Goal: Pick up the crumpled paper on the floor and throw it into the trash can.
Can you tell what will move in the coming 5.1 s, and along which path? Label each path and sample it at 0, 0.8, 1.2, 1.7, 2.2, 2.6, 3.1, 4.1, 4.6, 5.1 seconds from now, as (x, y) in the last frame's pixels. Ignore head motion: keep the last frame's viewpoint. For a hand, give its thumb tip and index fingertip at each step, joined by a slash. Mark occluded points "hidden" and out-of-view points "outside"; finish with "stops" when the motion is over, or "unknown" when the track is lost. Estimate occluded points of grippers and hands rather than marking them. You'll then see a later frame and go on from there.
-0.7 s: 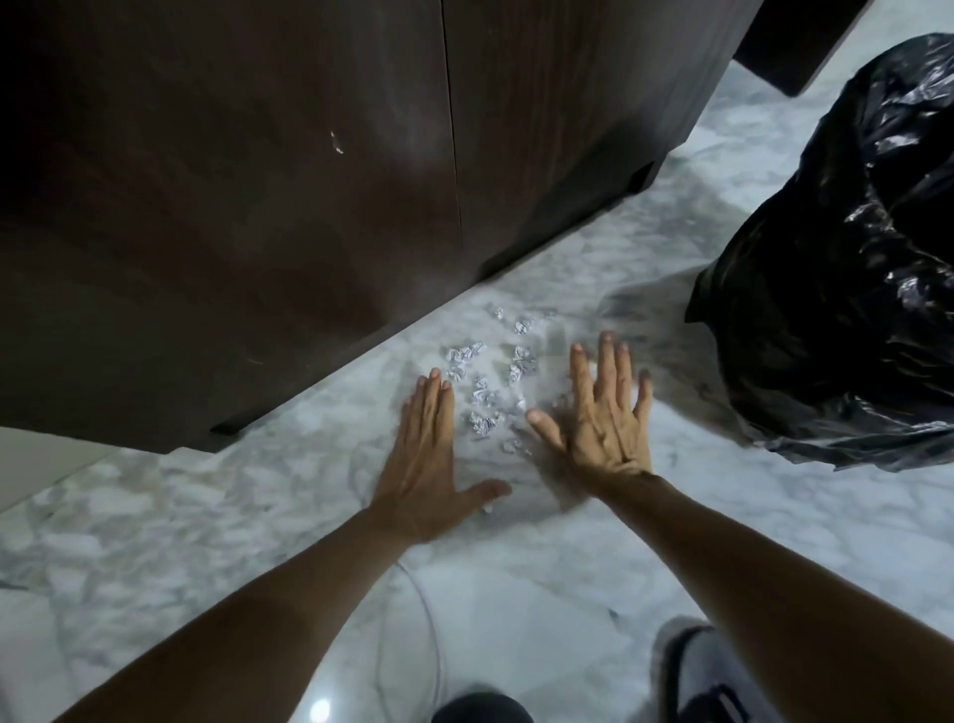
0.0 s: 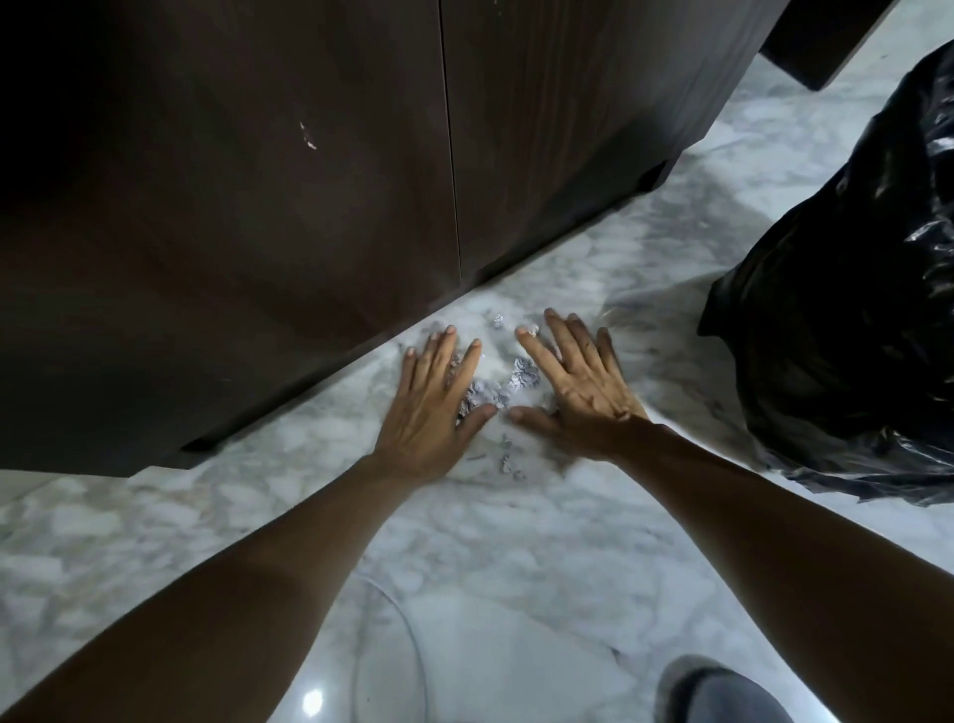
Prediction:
handful of crumpled paper bits: (523, 373) (579, 297) outside outside hidden hidden hidden hidden hidden hidden
handful of crumpled paper bits: hidden (496, 389) (496, 389) (496, 389) (496, 389) (496, 389) (496, 389) (466, 358) (471, 362) hidden
handful of crumpled paper bits: hidden (584, 420) (584, 420) (584, 420) (584, 420) (584, 420) (584, 420) (584, 420) (529, 365) hidden
left hand: (494, 400)/(473, 340) (504, 321)/(474, 354) outside/(755, 68) outside outside (761, 218)/(694, 115) (544, 474)/(484, 335) (469, 363)/(459, 356) (465, 366)/(466, 339) (483, 341)/(471, 347)
right hand: (508, 409)/(522, 328) (561, 293)/(596, 294) outside outside outside outside/(941, 106) (599, 466)/(623, 372) (512, 391)/(542, 328) (493, 357)/(502, 323) (504, 346)/(537, 367)

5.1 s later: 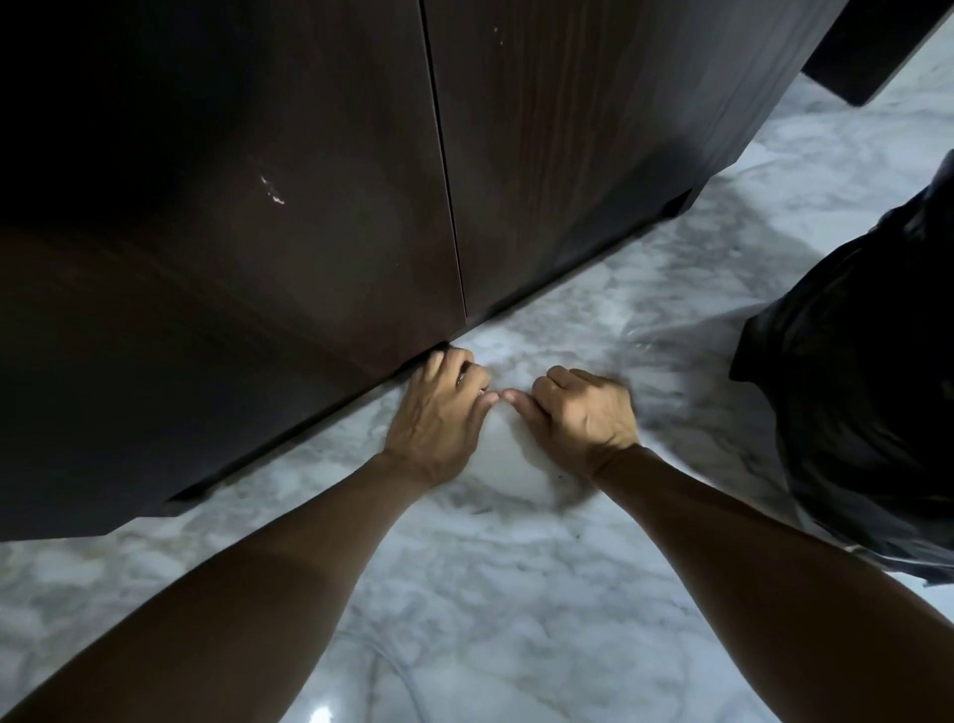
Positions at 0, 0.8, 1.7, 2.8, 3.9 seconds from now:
trash can with black liner: (865, 380) (865, 380) (865, 380) (919, 348) (806, 234)
left hand: (491, 383)/(478, 387) (562, 327)/(514, 380) outside outside (935, 253)/(899, 85)
right hand: (514, 387)/(549, 410) (675, 314)/(777, 372) outside outside outside

